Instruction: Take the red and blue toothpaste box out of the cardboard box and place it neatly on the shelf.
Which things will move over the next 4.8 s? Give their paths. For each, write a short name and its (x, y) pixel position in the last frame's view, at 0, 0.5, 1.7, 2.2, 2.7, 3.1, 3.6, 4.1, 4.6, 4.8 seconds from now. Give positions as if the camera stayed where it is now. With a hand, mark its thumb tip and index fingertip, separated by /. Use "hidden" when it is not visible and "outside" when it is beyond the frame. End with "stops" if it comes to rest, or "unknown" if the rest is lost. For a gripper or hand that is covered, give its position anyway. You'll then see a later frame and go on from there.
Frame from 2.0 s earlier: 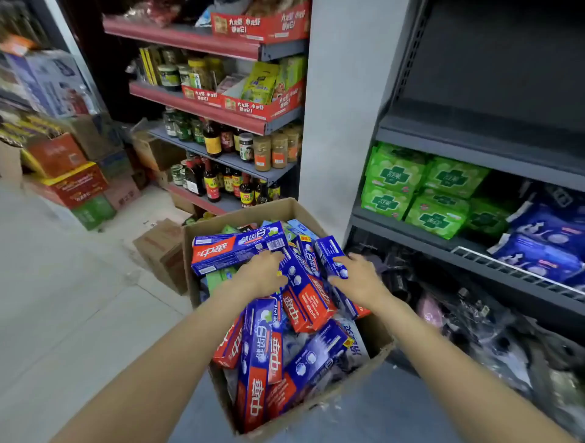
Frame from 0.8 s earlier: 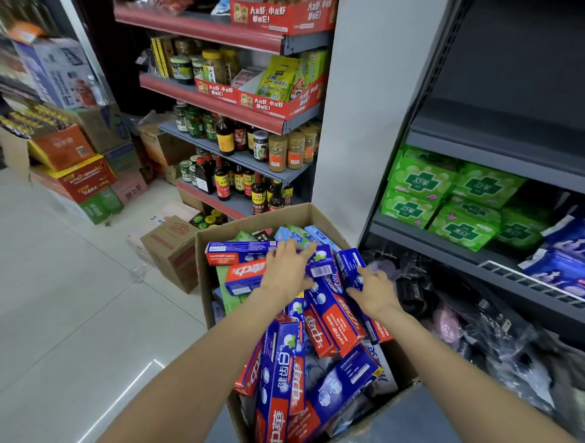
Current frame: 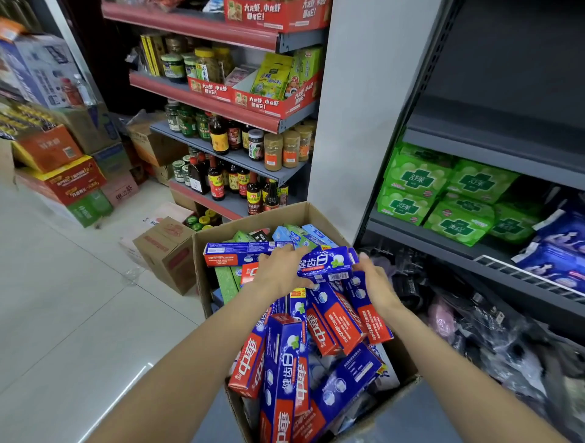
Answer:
red and blue toothpaste box: (300, 268) (321, 260) outside outside outside outside outside stops
red and blue toothpaste box: (366, 301) (377, 297) outside outside outside outside outside outside outside outside
left hand: (316, 283)/(307, 243) (344, 269)/(329, 233) outside outside outside outside outside outside outside outside
right hand: (353, 255)/(346, 271) (364, 284)/(374, 257) outside outside outside outside outside outside outside outside

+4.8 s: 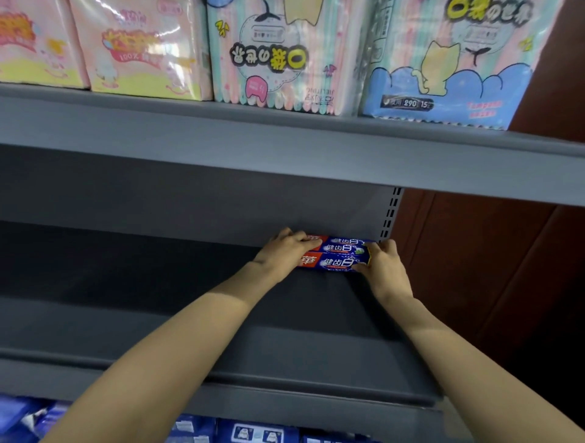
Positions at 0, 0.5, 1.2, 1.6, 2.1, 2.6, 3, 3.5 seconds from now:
left hand: (302, 259)/(319, 232) (300, 253)/(306, 231) outside outside outside outside unknown
right hand: (355, 265)/(367, 245) (341, 265)/(343, 236) outside outside outside unknown

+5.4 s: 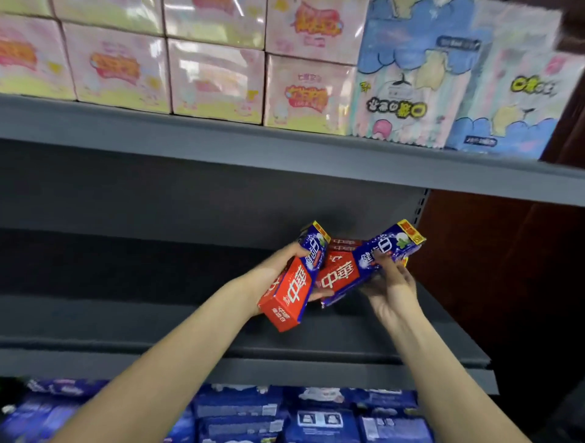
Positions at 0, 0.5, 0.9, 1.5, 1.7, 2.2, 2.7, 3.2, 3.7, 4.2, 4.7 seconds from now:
red and blue toothpaste box: (295, 276) (325, 265) (335, 262) (354, 259) (369, 252) (381, 275) (377, 286) (394, 286) hidden hidden hidden
red and blue toothpaste box: (367, 263) (380, 274) (372, 272) (363, 275) (367, 267) stops
left hand: (314, 256)/(317, 265) (338, 247)/(318, 253) (345, 244)/(332, 247) (358, 249)/(347, 242) (366, 247)/(363, 231) (361, 276)/(346, 248) (354, 286)/(342, 251) (330, 268)/(331, 250) outside unknown
right hand: (369, 254)/(377, 248) (404, 265)/(416, 263) (395, 272)/(398, 259) (389, 280)/(392, 251) (388, 255)/(394, 222) (403, 280)/(405, 263) (395, 295)/(393, 263) (368, 284)/(361, 262) outside unknown

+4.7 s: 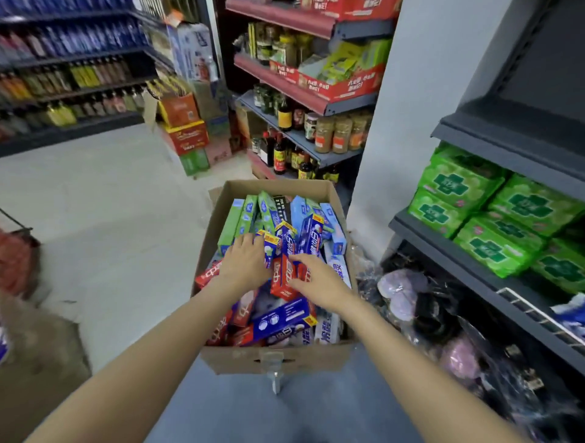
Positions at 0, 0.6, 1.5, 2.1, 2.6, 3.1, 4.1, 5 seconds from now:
red and blue toothpaste box: (224, 315) (207, 291) (207, 288) (330, 286) outside outside hidden hidden
red and blue toothpaste box: (272, 322) (272, 322) (275, 311) (381, 313) outside hidden hidden hidden
left hand: (266, 265)/(259, 239) (238, 273)/(252, 246) (254, 271)/(252, 244) (399, 237)/(405, 239) outside unknown
right hand: (290, 278)/(290, 253) (253, 277)/(274, 251) (281, 288)/(298, 287) (410, 262)/(405, 255) outside unknown

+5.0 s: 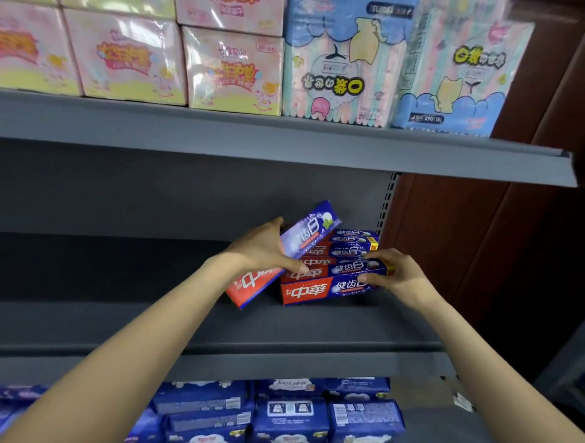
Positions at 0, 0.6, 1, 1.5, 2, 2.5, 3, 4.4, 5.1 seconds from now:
red and blue toothpaste box: (283, 254) (294, 225) (315, 218) (340, 227) (338, 224) (334, 221) stops
left hand: (308, 270)/(288, 237) (301, 235)/(294, 198) (320, 221)/(324, 207) (340, 222)/(348, 202) (288, 221)/(298, 208) (163, 277)/(171, 277) outside unknown
right hand: (355, 280)/(361, 261) (318, 246)/(328, 231) (328, 244)/(330, 237) (339, 245)/(330, 235) (337, 250)/(328, 234) (207, 298)/(198, 288) outside unknown

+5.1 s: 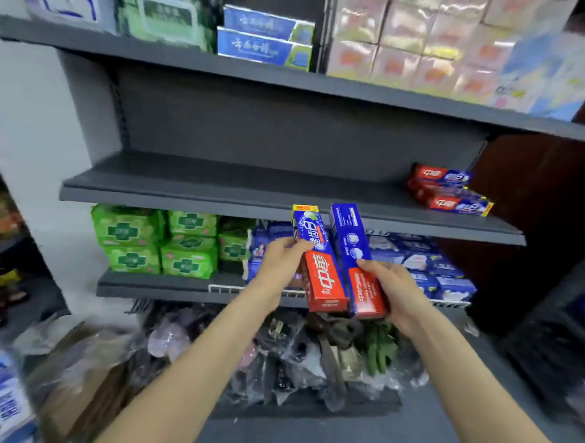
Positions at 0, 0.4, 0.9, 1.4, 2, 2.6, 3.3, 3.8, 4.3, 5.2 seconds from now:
red and blue toothpaste box: (318, 258) (406, 205) (431, 177) (452, 174) (432, 169) (435, 172) (423, 171) (428, 170) (433, 172) (453, 174)
red and blue toothpaste box: (357, 260) (437, 204) (465, 169) (474, 172) (452, 174) (453, 160) (450, 168) (445, 174) (446, 175) (459, 166)
left hand: (310, 241)/(312, 244) (404, 191)/(403, 197) (430, 165)/(420, 169) (449, 164)/(446, 166) (436, 157)/(421, 158) (433, 160)/(430, 163) (422, 160)/(420, 167) (429, 158)/(418, 165) (434, 162)/(422, 165) (445, 175)/(440, 162)
right hand: (353, 263)/(349, 271) (435, 215)/(444, 202) (471, 185)/(478, 174) (472, 161)/(458, 174) (455, 172)/(450, 162) (457, 158)/(454, 158) (456, 168)/(470, 162) (460, 176)/(470, 172) (465, 174)/(470, 164) (465, 175)/(475, 170)

